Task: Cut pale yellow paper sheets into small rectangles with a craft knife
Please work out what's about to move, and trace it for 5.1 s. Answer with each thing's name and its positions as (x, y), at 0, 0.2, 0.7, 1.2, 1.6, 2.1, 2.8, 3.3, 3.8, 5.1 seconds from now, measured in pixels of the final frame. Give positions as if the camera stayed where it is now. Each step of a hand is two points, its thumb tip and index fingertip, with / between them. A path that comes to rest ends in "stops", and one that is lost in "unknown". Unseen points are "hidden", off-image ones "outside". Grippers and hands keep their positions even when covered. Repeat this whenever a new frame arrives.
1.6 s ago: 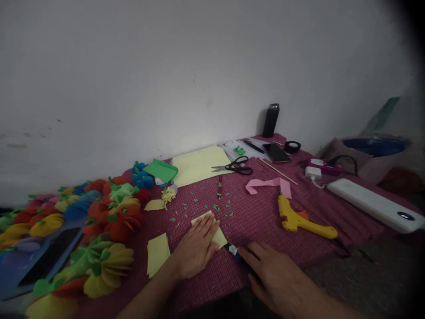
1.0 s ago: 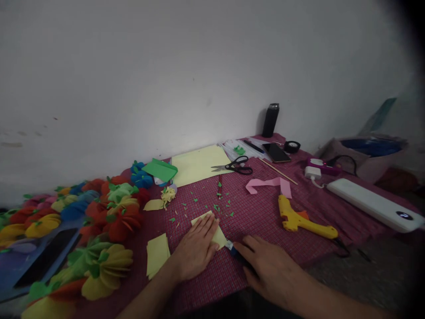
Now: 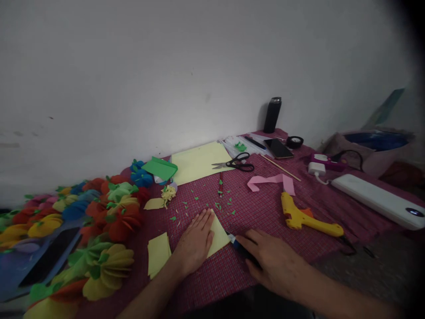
craft knife with blue and black handle: (246, 253) (244, 251) (243, 246) (239, 240) (234, 236) (233, 232) (231, 225) (243, 199) stops
pale yellow paper piece: (214, 237) (214, 237) (214, 237) (214, 237) (214, 237) (214, 237) (214, 237) (214, 237) (210, 235) (186, 214)
right hand: (253, 260)/(236, 242) (253, 259)/(237, 242) (250, 253)/(234, 237) (244, 246)/(231, 231) (237, 241)/(226, 228) (237, 237)/(227, 225) (238, 231)/(228, 219) (247, 203)/(244, 193) (206, 223)/(203, 208) (220, 182)/(219, 181)

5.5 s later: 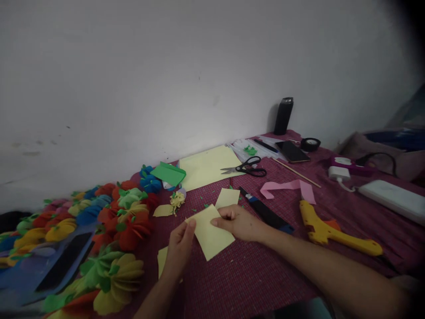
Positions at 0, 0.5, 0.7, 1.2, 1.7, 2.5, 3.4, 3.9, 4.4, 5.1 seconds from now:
pale yellow paper piece: (211, 232) (212, 231) (211, 231) (207, 226) (206, 225) (206, 226) (207, 241) (209, 250) (209, 244) (222, 206)
left hand: (198, 222)/(204, 222) (203, 229)/(205, 217) (195, 223)/(204, 215) (201, 224)/(197, 217) (200, 223)/(197, 217) (201, 224)/(197, 219) (204, 225)/(209, 232) (212, 232)/(213, 242) (208, 228)/(210, 239) (193, 221)/(199, 226)
right hand: (213, 223)/(214, 231) (220, 219)/(212, 223) (220, 220)/(210, 223) (214, 220)/(211, 216) (214, 223)/(216, 233) (214, 219)/(217, 231) (214, 229)/(217, 241) (215, 237)/(223, 247) (214, 231)/(222, 241) (225, 196)/(227, 203)

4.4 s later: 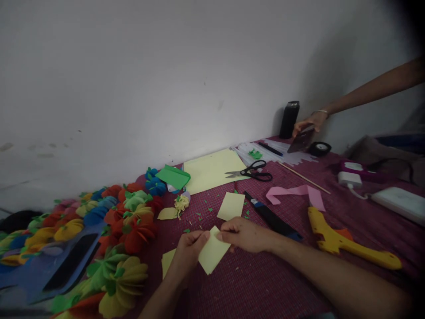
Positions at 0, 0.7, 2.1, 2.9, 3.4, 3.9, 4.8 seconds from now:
pale yellow paper piece: (214, 251) (227, 212) (211, 228) (212, 246) (214, 239) (214, 259) (214, 250)
left hand: (213, 233)/(215, 245) (198, 226)/(204, 232) (205, 227)/(211, 236) (209, 232)/(211, 244) (205, 232)/(207, 239) (219, 241)/(219, 251) (212, 237)/(215, 240)
right hand: (219, 237)/(228, 248) (231, 202)/(233, 208) (219, 226)/(224, 235) (220, 242)/(226, 251) (223, 235)/(228, 243) (223, 251)/(227, 260) (221, 243)/(226, 247)

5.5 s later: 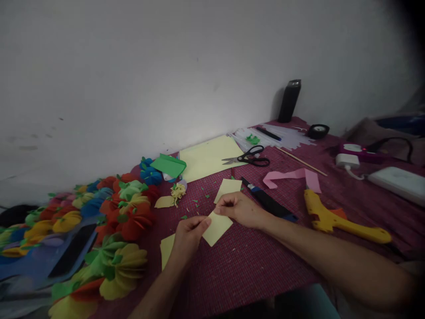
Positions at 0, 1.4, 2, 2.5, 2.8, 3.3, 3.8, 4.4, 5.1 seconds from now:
pale yellow paper piece: (216, 226) (208, 208) (206, 224) (205, 225) (216, 235) (215, 237) (216, 238) (218, 232) (218, 239)
left hand: (211, 220)/(214, 226) (204, 214)/(207, 224) (203, 214)/(206, 217) (203, 216)/(207, 219) (214, 223)/(218, 232) (211, 224)/(213, 232) (214, 225)/(217, 232) (206, 220)/(210, 217) (213, 227)/(214, 240)
right hand: (217, 211)/(219, 215) (217, 206)/(221, 213) (214, 221)/(220, 227) (217, 223)/(223, 226) (215, 219)/(217, 223) (221, 216)/(221, 221) (218, 222)/(218, 225) (221, 216)/(221, 220) (217, 224)/(217, 227)

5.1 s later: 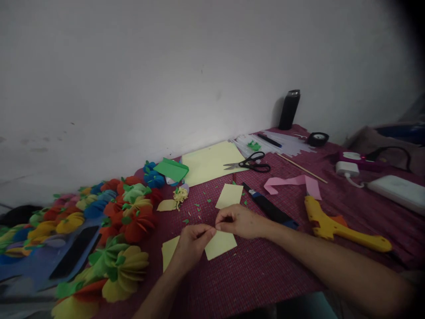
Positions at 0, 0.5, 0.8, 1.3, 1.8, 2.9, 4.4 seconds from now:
pale yellow paper piece: (220, 243) (212, 236) (217, 240) (217, 221) (210, 217) (213, 232) (209, 238)
left hand: (215, 230)/(216, 244) (208, 226)/(211, 236) (211, 228)/(214, 237) (201, 217)/(206, 220) (204, 217)/(209, 221) (209, 222)/(211, 228) (208, 225)/(207, 231)
right hand: (219, 228)/(218, 231) (225, 212)/(225, 216) (220, 224)/(221, 228) (222, 209)/(225, 213) (217, 223)/(219, 229) (216, 226)/(220, 231) (220, 217)/(222, 225)

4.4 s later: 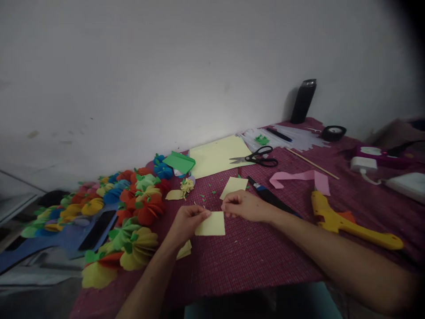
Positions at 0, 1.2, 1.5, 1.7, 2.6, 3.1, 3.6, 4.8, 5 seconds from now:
pale yellow paper piece: (211, 224) (209, 224) (218, 230) (218, 230) (179, 238) (183, 239) hidden (182, 239) (183, 237)
left hand: (211, 212)/(210, 218) (211, 212)/(210, 218) (217, 217)/(217, 224) (205, 215)/(204, 224) (171, 233)/(176, 215) (172, 236)/(180, 214) (196, 244)/(194, 220) (188, 252)/(185, 231) (183, 249)/(186, 235)
right hand: (223, 206)/(225, 214) (227, 211)/(227, 215) (222, 217)/(222, 219) (224, 217)/(226, 220) (220, 217)/(219, 220) (221, 221)/(220, 225) (221, 222)/(221, 228) stops

